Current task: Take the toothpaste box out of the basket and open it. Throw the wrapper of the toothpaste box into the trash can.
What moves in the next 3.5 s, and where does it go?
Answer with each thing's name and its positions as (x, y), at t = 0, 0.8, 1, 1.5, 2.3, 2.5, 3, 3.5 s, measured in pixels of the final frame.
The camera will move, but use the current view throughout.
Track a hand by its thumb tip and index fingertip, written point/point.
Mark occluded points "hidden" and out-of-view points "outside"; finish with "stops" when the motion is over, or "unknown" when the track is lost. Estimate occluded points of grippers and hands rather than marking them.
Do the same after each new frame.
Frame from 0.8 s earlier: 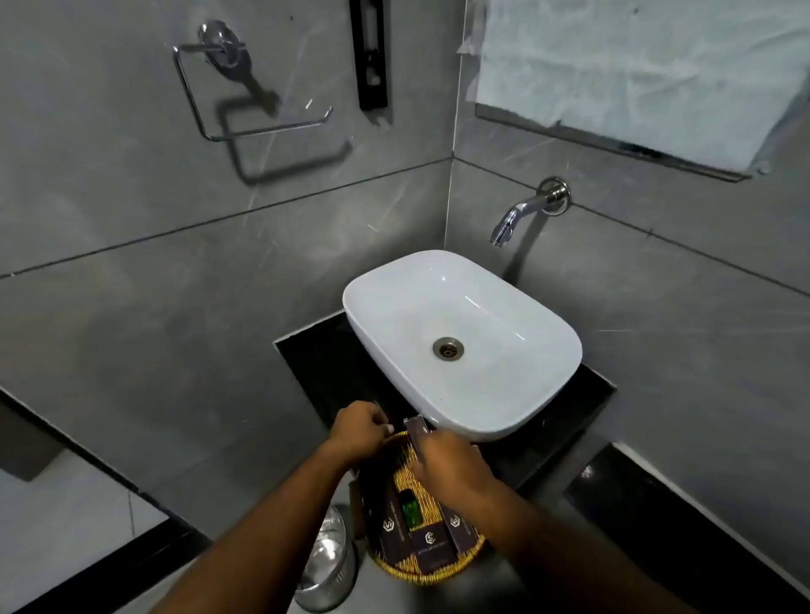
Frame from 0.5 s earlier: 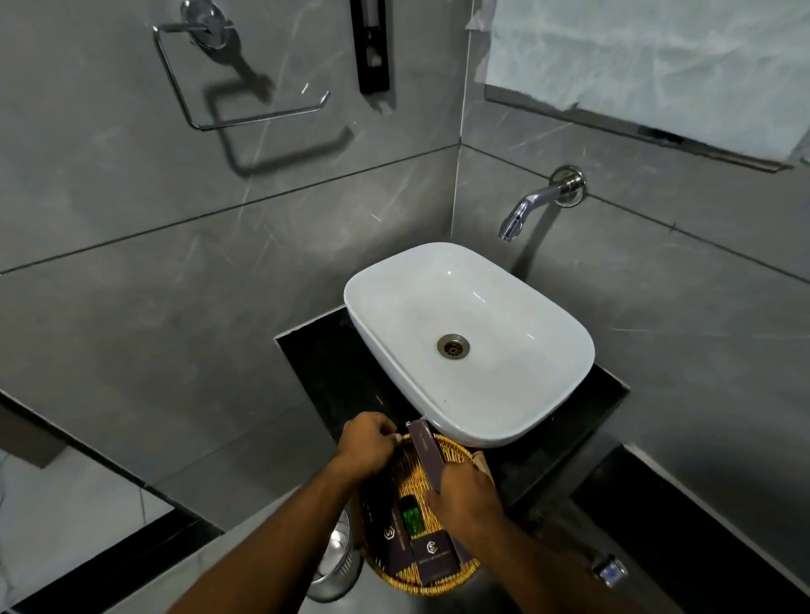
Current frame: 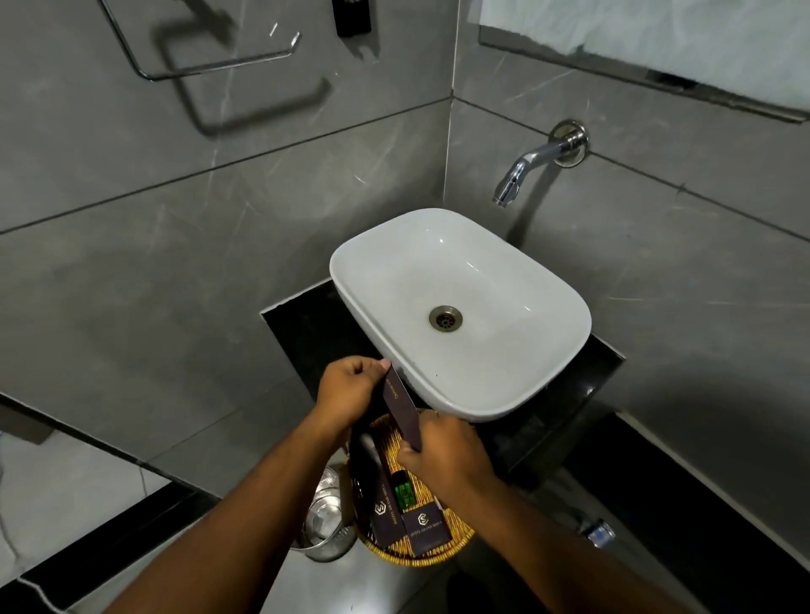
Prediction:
long dark brown toothpaste box: (408, 419) (419, 425) (414, 425) (389, 411) (366, 343) (387, 335) (336, 312) (347, 315)
small red and blue toothpaste tube: hidden hidden hidden hidden hidden hidden (439, 374) (417, 377)
white toothbrush: hidden hidden hidden hidden hidden hidden (427, 374) (396, 421)
left hand: (388, 361)/(391, 379) (421, 394)/(422, 397) (420, 391)/(416, 391) (415, 386)/(415, 381) (324, 296)/(308, 290) (379, 284)/(359, 267) (300, 271)/(274, 251) (306, 328)/(269, 328)
right hand: (400, 438)/(417, 431) (413, 318)/(414, 318) (415, 332)/(404, 323) (441, 338)/(413, 325) (433, 385)/(417, 371) (425, 396)/(400, 393) (453, 358)/(437, 379) (411, 338)/(442, 358)

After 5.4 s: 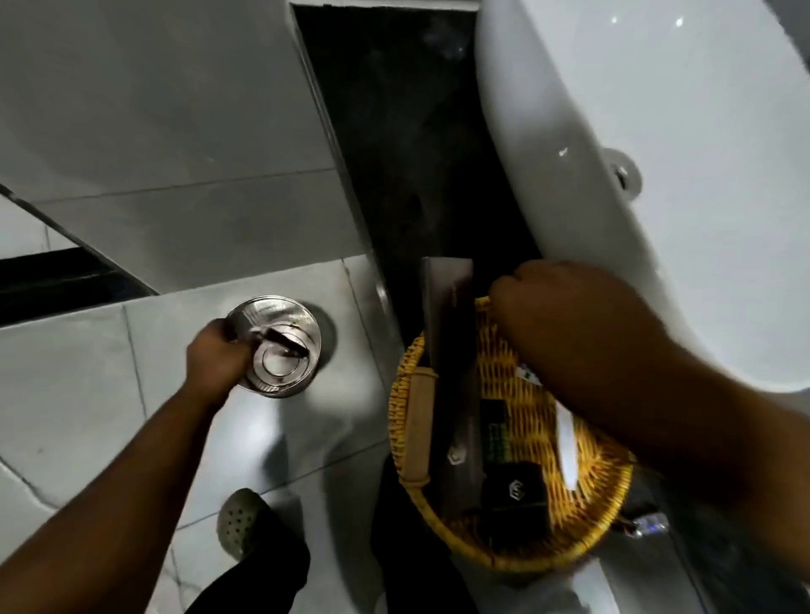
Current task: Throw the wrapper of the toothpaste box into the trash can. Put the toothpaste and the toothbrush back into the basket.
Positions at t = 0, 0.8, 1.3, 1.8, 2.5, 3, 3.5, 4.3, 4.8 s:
long dark brown toothpaste box: (278, 339) (314, 401) stops
small red and blue toothpaste tube: (528, 373) (679, 399) outside (785, 335) (746, 374) (756, 385) (729, 434) (640, 471) (698, 466)
white toothbrush: (564, 430) hidden outside (762, 522) (742, 516) (769, 524) hidden hidden hidden
left hand: (261, 335)/(248, 332) (666, 434)/(671, 457) (579, 442)/(578, 450) (563, 426)/(561, 409) (556, 441)/(520, 435) (572, 444)/(539, 393) (692, 432)/(721, 443) (579, 407)/(567, 387) (630, 430)/(594, 416)
right hand: (526, 303)/(506, 312) (678, 290)/(667, 288) outside (798, 228)/(790, 255) (720, 287)/(773, 320) (708, 302)/(797, 333) (695, 343)/(709, 357) (691, 404)/(682, 416) (735, 403)/(712, 427)

